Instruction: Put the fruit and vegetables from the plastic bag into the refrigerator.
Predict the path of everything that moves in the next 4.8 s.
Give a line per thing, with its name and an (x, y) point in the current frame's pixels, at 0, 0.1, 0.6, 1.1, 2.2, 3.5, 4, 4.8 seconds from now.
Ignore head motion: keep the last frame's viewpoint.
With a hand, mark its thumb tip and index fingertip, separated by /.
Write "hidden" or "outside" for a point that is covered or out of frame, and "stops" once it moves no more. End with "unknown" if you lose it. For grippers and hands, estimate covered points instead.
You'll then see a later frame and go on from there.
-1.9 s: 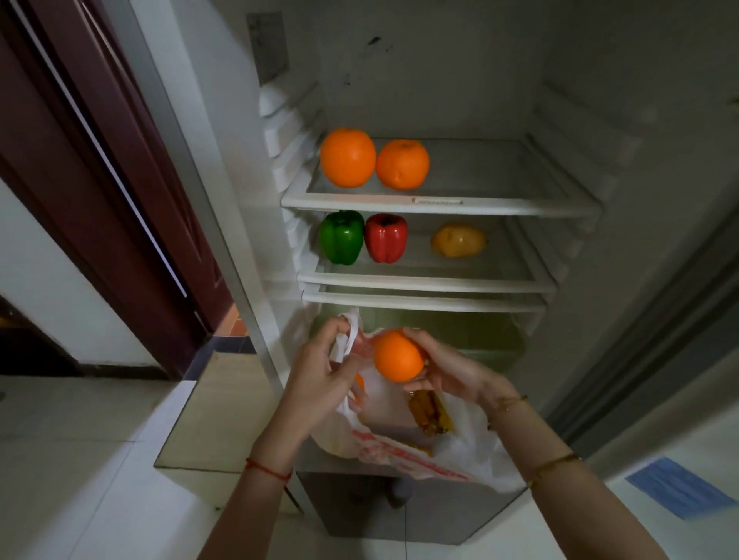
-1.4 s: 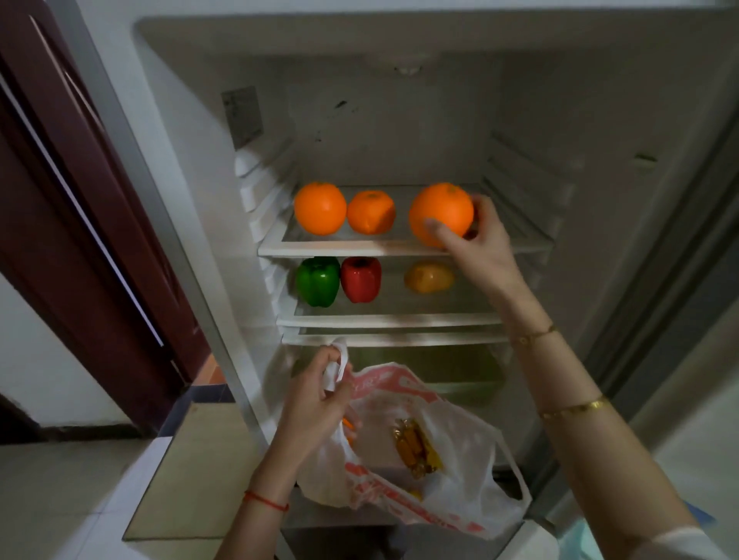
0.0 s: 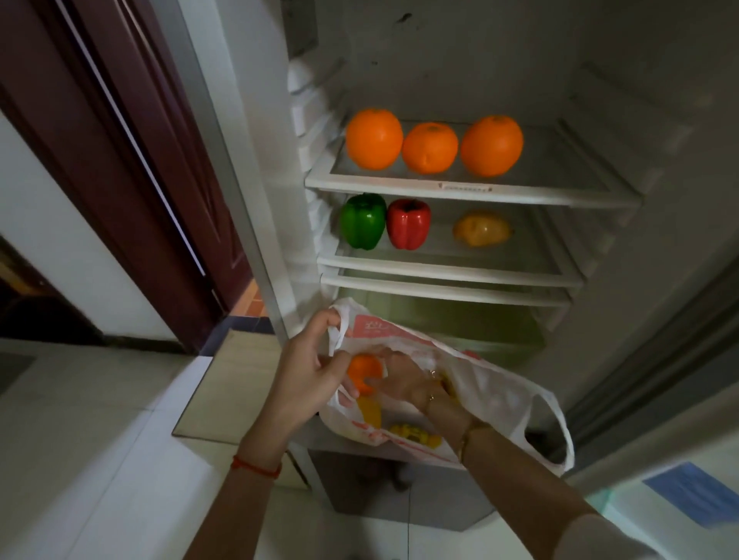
orange: (365, 373) (365, 373) (366, 371) (420, 323) (561, 142) (554, 122) stops
yellow round fruit: (369, 410) (369, 410) (369, 410) hidden hidden (360, 418) (410, 327) (581, 155)
white plastic bag with red print: (439, 393) (442, 395) (438, 390) (431, 410) (453, 395) (434, 399) (432, 399) (456, 393)
left hand: (344, 352)/(353, 333) (340, 355)/(348, 337) (339, 353)/(346, 336) (378, 322)/(380, 308) (399, 304)/(401, 294) (329, 372)/(339, 352) (362, 344)/(370, 318) (399, 318)/(404, 295)

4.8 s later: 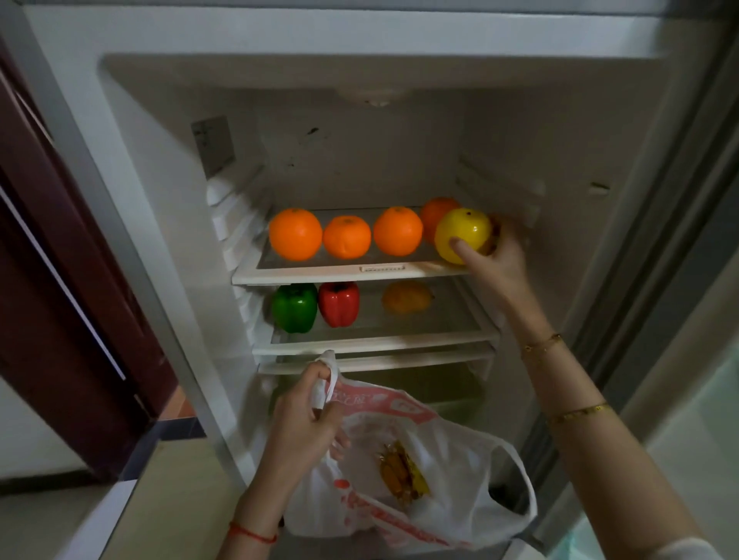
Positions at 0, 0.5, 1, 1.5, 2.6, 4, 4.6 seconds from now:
gold-wrapped snacks: (397, 471) (397, 471) (397, 471) (397, 471) (378, 454) outside outside
white plastic bag with red print: (404, 468) (403, 465) (403, 472) (406, 478) (406, 479) (431, 505) (427, 505)
left hand: (339, 399)/(341, 375) (335, 398)/(336, 374) (335, 409)/(339, 391) (325, 449)/(333, 421) (330, 459)/(342, 431) (423, 462)/(416, 429) (408, 467)/(398, 445)
right hand: (452, 239)/(478, 217) (444, 228)/(466, 215) (468, 242)/(487, 232) (394, 452)/(396, 463) (375, 471)/(382, 469) outside outside

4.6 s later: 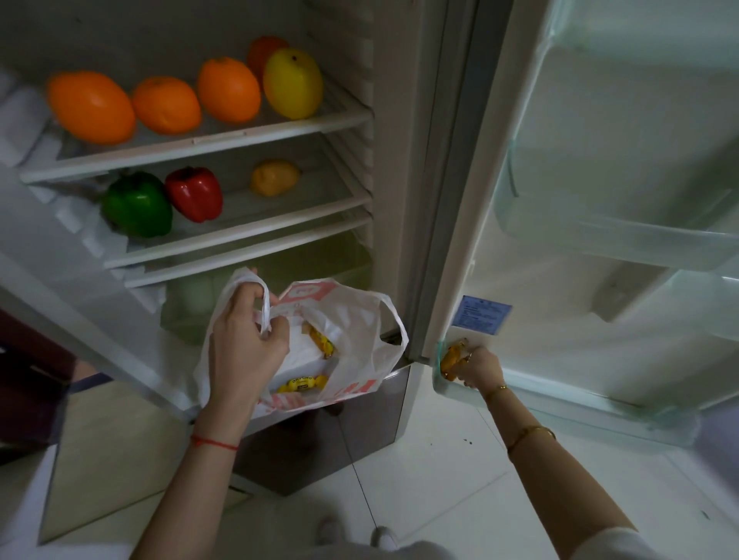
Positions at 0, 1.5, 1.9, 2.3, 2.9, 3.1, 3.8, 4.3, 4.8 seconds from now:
yellow-wrapped candies: (320, 339) (315, 332) (310, 326) (308, 325) (297, 321) (300, 336) (433, 344) (469, 366) (463, 363)
white plastic bag with red print: (306, 344) (285, 327) (283, 328) (280, 325) (281, 328) (281, 334) (313, 349) (323, 352) (313, 357)
left hand: (281, 318)/(273, 305) (210, 320)/(196, 288) (221, 319)/(206, 285) (214, 318)/(202, 291) (219, 307)/(215, 277) (230, 302)/(232, 277) (297, 297)/(298, 296) (300, 302)/(304, 298) (264, 311)/(269, 310)
right hand: (453, 368)/(461, 368) (323, 337)/(323, 325) (312, 343)/(317, 311) (311, 326)/(313, 305) (295, 335)/(303, 320) (288, 336)/(294, 336) (428, 338)/(426, 335) (465, 371)/(473, 379) (452, 347)/(457, 362)

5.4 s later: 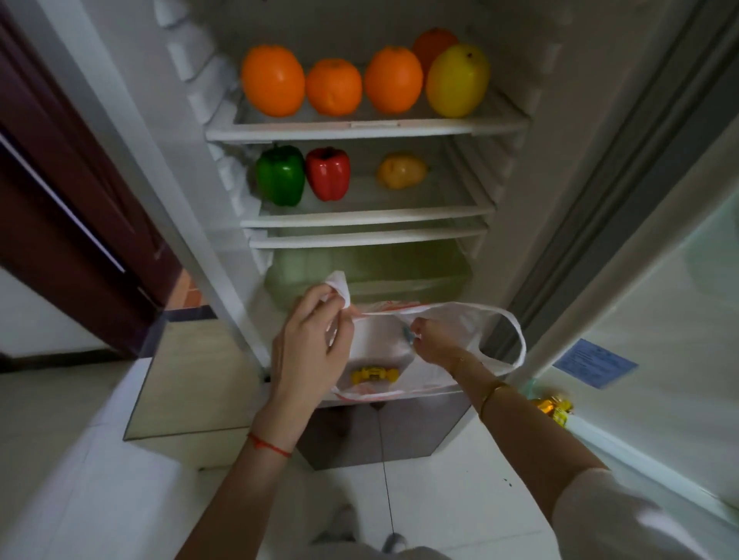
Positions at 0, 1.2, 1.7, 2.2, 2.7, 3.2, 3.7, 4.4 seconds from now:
yellow and blue wrapped candies: (375, 375) (375, 375) (362, 376) (368, 378) (388, 327) (430, 312) (579, 392) (573, 422)
white plastic bag with red print: (406, 351) (402, 336) (404, 338) (404, 342) (408, 336) (439, 344) (458, 360) (469, 375)
left hand: (345, 312)/(344, 314) (345, 303)/(347, 306) (334, 307)/(339, 310) (334, 306)/(338, 310) (349, 287)/(360, 296) (400, 292)/(408, 303) (464, 313)/(465, 305) (463, 319)/(465, 320)
right hand: (414, 334)/(414, 330) (400, 336)/(399, 325) (370, 374)/(370, 365) (364, 368)/(362, 354) (392, 336)/(388, 315) (435, 328)/(442, 314) (581, 412)/(592, 417) (572, 426)/(592, 453)

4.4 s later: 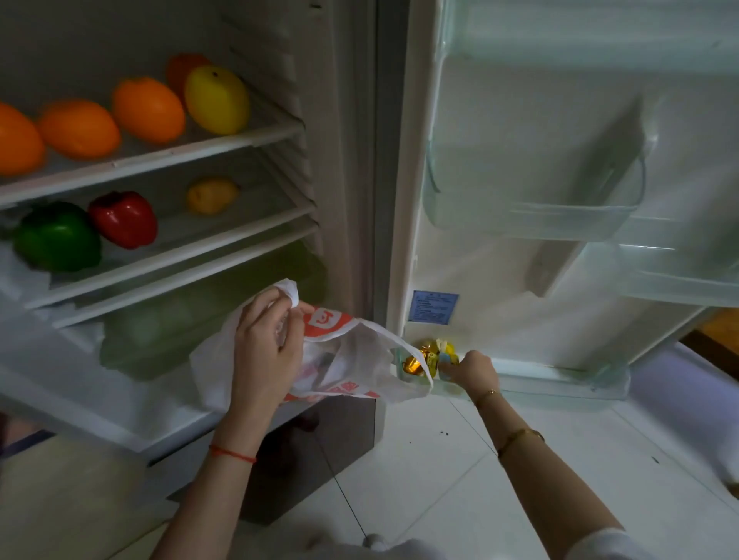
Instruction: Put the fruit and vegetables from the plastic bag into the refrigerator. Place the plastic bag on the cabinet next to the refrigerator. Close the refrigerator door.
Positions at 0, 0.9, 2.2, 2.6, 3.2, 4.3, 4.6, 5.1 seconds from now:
yellow and blue wrapped candies: (447, 356) hidden hidden hidden hidden hidden (447, 376) (447, 376)
white plastic bag with red print: (321, 358) (297, 356) outside (58, 504) (115, 448) (128, 453) (119, 479) (119, 479)
left hand: (295, 311)/(303, 311) (204, 347)/(218, 336) outside outside outside outside outside outside
right hand: (440, 360)/(460, 374) (358, 338)/(368, 343) outside outside (0, 415)/outside outside (2, 538)/(35, 473) outside

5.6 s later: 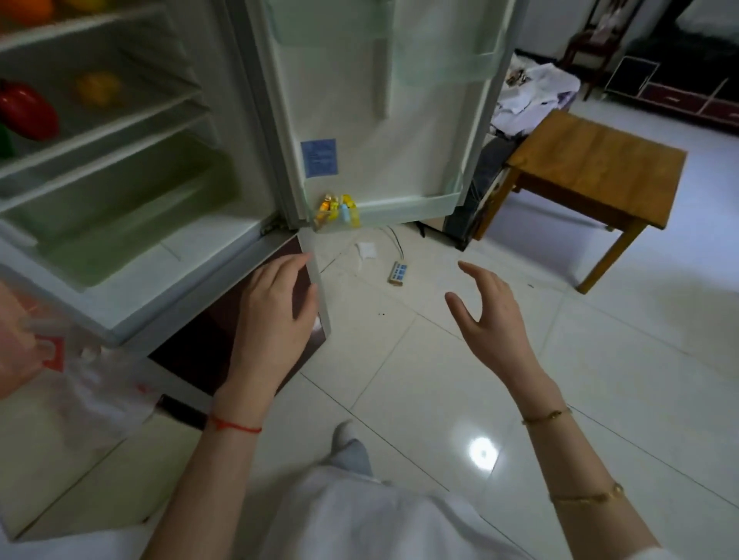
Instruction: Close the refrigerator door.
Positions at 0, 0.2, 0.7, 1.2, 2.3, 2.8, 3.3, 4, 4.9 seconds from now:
refrigerator door: (381, 110) (381, 110) (381, 110) (381, 110) (414, 60) (350, 112) (242, 111) (152, 69) (68, 45)
left hand: (313, 285)/(309, 254) (367, 242)/(364, 211) (478, 93)/(474, 61) (486, 67)/(472, 38) (576, 125)/(574, 88) (550, 167)/(537, 139) (435, 249)/(394, 226) (134, 317)/outside outside
right hand: (449, 296)/(460, 264) (487, 254)/(498, 226) (554, 113)/(566, 89) (542, 31)/(546, 20) (583, 88)/(577, 66) (553, 131)/(539, 84) (419, 208)/(406, 142) (127, 265)/(61, 190) outside

